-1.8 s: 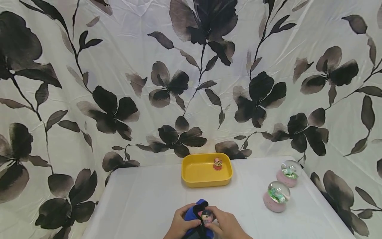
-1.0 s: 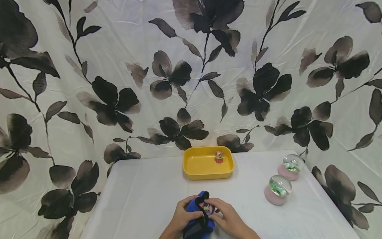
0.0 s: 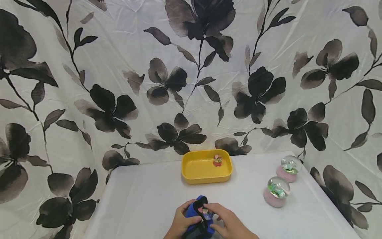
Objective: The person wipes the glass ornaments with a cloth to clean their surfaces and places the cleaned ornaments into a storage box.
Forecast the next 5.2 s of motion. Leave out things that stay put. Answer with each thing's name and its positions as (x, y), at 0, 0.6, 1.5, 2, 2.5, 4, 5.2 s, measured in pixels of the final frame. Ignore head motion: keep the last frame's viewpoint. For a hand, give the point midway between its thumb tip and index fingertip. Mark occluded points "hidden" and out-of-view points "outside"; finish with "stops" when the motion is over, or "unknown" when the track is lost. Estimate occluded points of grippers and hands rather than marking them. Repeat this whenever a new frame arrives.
blue and grey cloth with black trim: (198, 220) (197, 220) (197, 218) (196, 218) (195, 217) (184, 212) (184, 214)
small glass ornament with pink base: (207, 213) (206, 211) (216, 198) (216, 181) (210, 167) (191, 160) (192, 162)
left hand: (194, 207) (194, 206) (191, 206) (189, 205) (188, 204) (178, 206) (178, 207)
right hand: (200, 213) (201, 208) (212, 193) (211, 176) (204, 162) (185, 155) (185, 159)

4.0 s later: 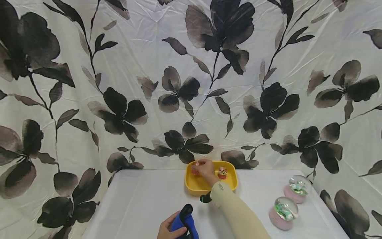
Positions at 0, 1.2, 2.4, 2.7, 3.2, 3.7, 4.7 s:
left hand: (180, 217) (179, 218) (181, 216) (180, 216) (177, 208) (174, 205) (173, 202)
right hand: (190, 164) (190, 167) (210, 165) (226, 160) (270, 168) (295, 191) (277, 214)

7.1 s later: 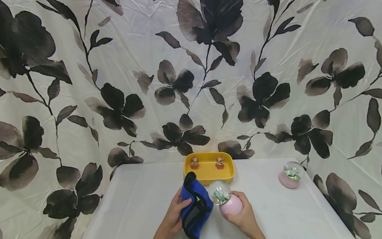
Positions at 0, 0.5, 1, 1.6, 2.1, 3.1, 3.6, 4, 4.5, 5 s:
blue and grey cloth with black trim: (196, 206) (196, 211) (197, 211) (194, 211) (195, 212) (194, 201) (194, 205) (189, 209) (190, 203) (196, 206)
large snow globe with pink base: (225, 199) (213, 208) (212, 204) (210, 207) (211, 204) (209, 197) (208, 200) (207, 201) (206, 202) (212, 203)
left hand: (184, 188) (192, 193) (186, 192) (188, 192) (195, 192) (191, 186) (190, 187) (188, 187) (187, 191) (195, 195)
right hand: (220, 200) (209, 209) (211, 199) (208, 207) (207, 209) (208, 196) (204, 201) (201, 201) (205, 199) (208, 195)

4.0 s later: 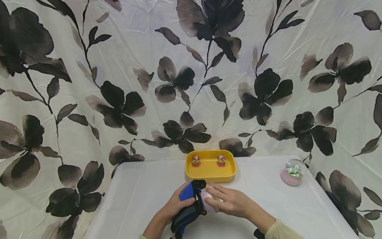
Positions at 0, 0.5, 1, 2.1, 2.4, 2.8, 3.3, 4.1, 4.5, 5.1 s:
blue and grey cloth with black trim: (190, 207) (191, 201) (197, 204) (197, 209) (200, 208) (200, 209) (198, 203) (199, 209) (195, 208) (195, 206)
large snow globe with pink base: (208, 199) (207, 200) (213, 202) (214, 201) (214, 204) (216, 203) (213, 199) (214, 206) stops
left hand: (189, 185) (188, 190) (196, 194) (194, 193) (198, 196) (200, 201) (195, 193) (198, 204) (195, 195) (194, 196)
right hand: (202, 200) (206, 197) (210, 194) (213, 198) (211, 203) (213, 198) (212, 197) (211, 200) (212, 198) (205, 202)

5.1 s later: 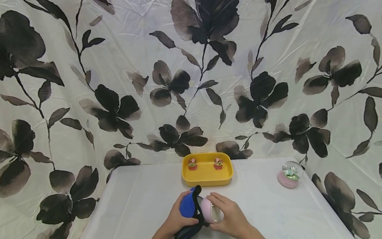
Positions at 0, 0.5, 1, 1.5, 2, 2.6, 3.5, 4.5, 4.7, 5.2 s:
left hand: (190, 200) (190, 206) (184, 202) (192, 208) (190, 208) (187, 200) (191, 204) (190, 207) (190, 205) (193, 206)
right hand: (201, 207) (205, 204) (204, 206) (201, 216) (205, 203) (207, 205) (207, 200) (207, 211) (207, 213) (208, 205)

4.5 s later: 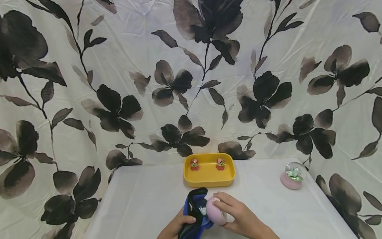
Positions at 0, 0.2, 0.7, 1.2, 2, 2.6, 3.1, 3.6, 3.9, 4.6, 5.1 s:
large snow globe with pink base: (211, 210) (211, 211) (214, 211) (217, 214) (221, 212) (214, 212) (215, 213) (211, 212) (210, 213) (214, 210) (218, 202)
right hand: (210, 212) (209, 214) (211, 206) (215, 202) (216, 200) (211, 206) (212, 209) (207, 208) (200, 210) (207, 209) (213, 193)

